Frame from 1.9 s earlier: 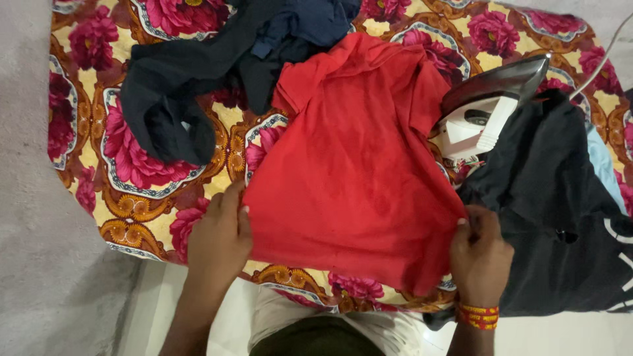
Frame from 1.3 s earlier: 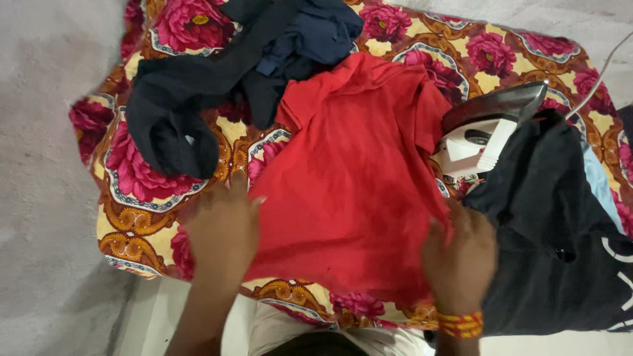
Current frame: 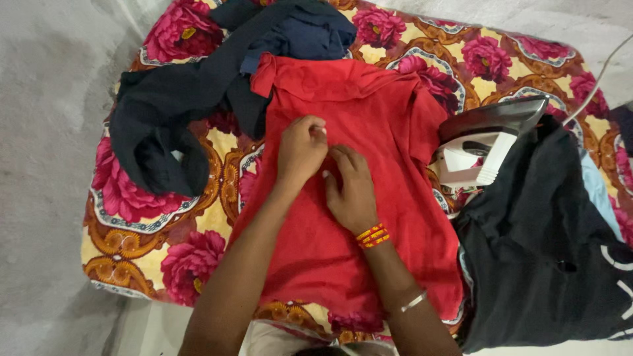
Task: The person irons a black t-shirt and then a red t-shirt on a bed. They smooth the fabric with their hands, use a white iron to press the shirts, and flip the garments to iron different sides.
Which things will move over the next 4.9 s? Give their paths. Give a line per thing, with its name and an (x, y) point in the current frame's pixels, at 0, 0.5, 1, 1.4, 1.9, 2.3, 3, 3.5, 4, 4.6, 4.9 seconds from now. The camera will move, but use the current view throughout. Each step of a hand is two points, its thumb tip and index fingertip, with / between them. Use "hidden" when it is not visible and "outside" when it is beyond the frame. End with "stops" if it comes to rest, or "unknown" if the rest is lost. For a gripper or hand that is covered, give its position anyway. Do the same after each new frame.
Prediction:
red t-shirt: (351, 188) (349, 191) (344, 164) (349, 183) (357, 194) (356, 186) (348, 189) (354, 191) (353, 183) (355, 165) (344, 176)
left hand: (319, 127)/(320, 121) (314, 120)/(308, 114) (308, 124)/(307, 87) (309, 119)/(308, 97) (374, 167)/(376, 131) (372, 163)/(370, 133) (339, 132)/(348, 104) (346, 70)/(336, 44) (330, 110)/(330, 92) (316, 91)/(317, 60) (320, 85)/(325, 65)
right hand: (329, 175)/(332, 150) (340, 108)/(346, 99) (335, 75)/(350, 30) (396, 146)/(406, 129) (419, 138)/(432, 131) (408, 104)/(474, 66) (364, 156)/(379, 138) (366, 153)/(377, 144) (393, 105)/(396, 85) (402, 69)/(416, 38) (384, 109)/(396, 82)

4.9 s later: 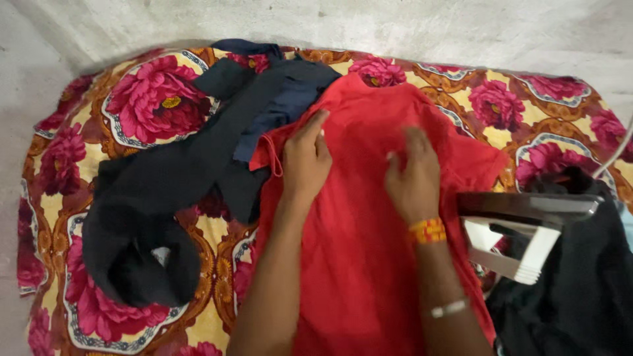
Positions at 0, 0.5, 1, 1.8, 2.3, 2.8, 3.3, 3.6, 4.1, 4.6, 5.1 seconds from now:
white clothes iron: (519, 232) (519, 232) (519, 232) (519, 232) (519, 232) (523, 208) (451, 342) (383, 290) (381, 342) (419, 283) (339, 259)
left hand: (319, 134)/(323, 112) (352, 221)/(351, 183) (283, 285)/(277, 242) outside outside (390, 307)/(393, 264) (354, 266)/(345, 229) (319, 270)/(304, 232) (319, 270)/(304, 228) (315, 272)/(297, 232) (297, 269)/(284, 228)
right hand: (394, 156)/(406, 127) (414, 313)/(435, 271) (397, 347)/(412, 300) outside outside/(474, 350) (512, 236)/(517, 227) (464, 336)/(457, 327) (388, 265)/(398, 246) (388, 317)/(381, 271) (424, 249)/(424, 211) (341, 227)/(341, 191)

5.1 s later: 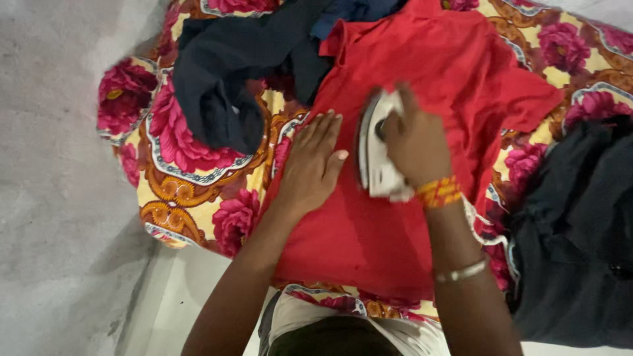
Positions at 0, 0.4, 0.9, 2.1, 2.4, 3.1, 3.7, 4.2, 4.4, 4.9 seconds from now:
white clothes iron: (384, 143) (346, 212) (330, 192) (457, 203) (464, 275) (437, 125) (424, 157) (467, 192) (435, 236) (409, 155)
left hand: (342, 151)/(337, 115) (320, 137)/(330, 109) (273, 118)/(311, 92) (421, 176)/(419, 136) (416, 197)/(415, 154) (397, 118)/(397, 87) (391, 121)/(393, 89) (392, 121)/(393, 88) (391, 121)/(393, 88) (346, 152)/(343, 120)
right hand: (392, 114)/(398, 85) (351, 196)/(352, 155) (334, 175)/(338, 136) (475, 175)/(477, 147) (462, 251)/(459, 229) (443, 112)/(459, 73) (434, 147)/(447, 110) (481, 178)/(513, 146) (439, 227)/(458, 187) (418, 133)/(426, 90)

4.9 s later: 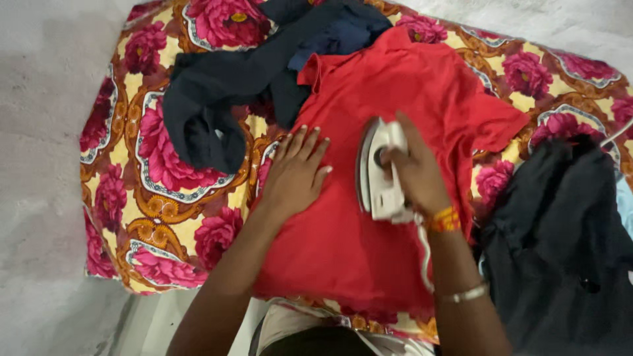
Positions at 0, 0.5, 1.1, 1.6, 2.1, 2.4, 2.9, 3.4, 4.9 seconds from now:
white clothes iron: (382, 168) (357, 237) (326, 181) (353, 204) (428, 225) (423, 270) (382, 276) (387, 291) (389, 150)
left hand: (327, 166)/(324, 136) (317, 163)/(319, 136) (293, 138)/(302, 113) (318, 155)/(319, 131) (337, 168)/(327, 131) (366, 198)/(360, 159) (358, 194)/(359, 166) (336, 217)/(337, 182) (344, 142)/(349, 112)
right hand: (391, 148)/(398, 109) (364, 227)/(370, 186) (332, 164)/(345, 124) (360, 189)/(372, 150) (444, 210)/(457, 175) (434, 258)/(445, 215) (386, 269)/(394, 226) (397, 288)/(406, 239) (401, 128)/(406, 99)

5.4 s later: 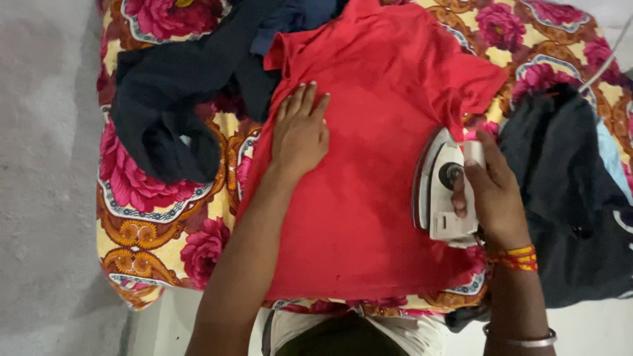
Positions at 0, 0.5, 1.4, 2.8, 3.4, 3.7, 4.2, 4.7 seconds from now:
white clothes iron: (447, 188) (449, 202) (478, 101) (389, 104) (377, 139) (357, 91) (382, 162) (414, 223)
left hand: (322, 125)/(323, 93) (383, 133)/(392, 99) (404, 138)/(408, 104) (339, 109)/(335, 77) (320, 84)/(317, 46) (310, 83)/(311, 42) (320, 87)/(316, 44) (334, 94)/(328, 60)
right hand: (469, 165)/(473, 131) (471, 189)/(477, 149) (497, 64)/(503, 39) (395, 73)/(398, 47) (381, 115)/(381, 86) (361, 52)/(363, 29) (391, 140)/(390, 110) (426, 208)/(427, 172)

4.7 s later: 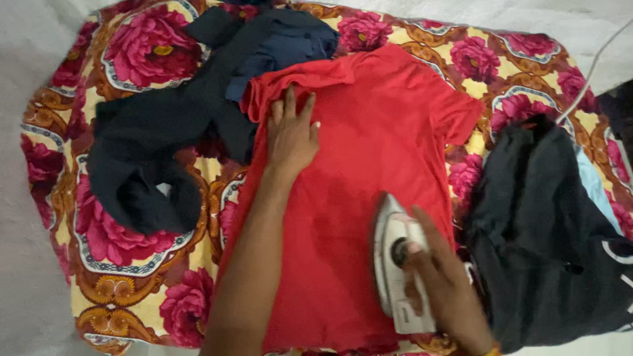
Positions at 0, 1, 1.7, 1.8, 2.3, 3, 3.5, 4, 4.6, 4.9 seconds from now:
white clothes iron: (403, 264) (383, 213) (329, 244) (369, 255) (295, 294) (438, 288) (446, 246) (417, 247) (425, 217) (429, 208)
left hand: (318, 126)/(310, 93) (320, 184)/(319, 152) (280, 214)/(276, 184) (281, 216)/(277, 186) (262, 218)/(268, 183) (319, 231)/(310, 193) (378, 283)/(378, 232) (375, 185)/(369, 150) (370, 181)/(368, 149) (368, 162)/(366, 141)
right hand: (414, 250)/(413, 209) (390, 187)/(390, 154) (338, 228)/(339, 185) (383, 238)/(383, 197) (299, 292)/(292, 244) (458, 276)/(452, 235) (469, 226)/(465, 193) (430, 232)/(424, 196) (441, 197)/(442, 168) (441, 188)/(444, 155)

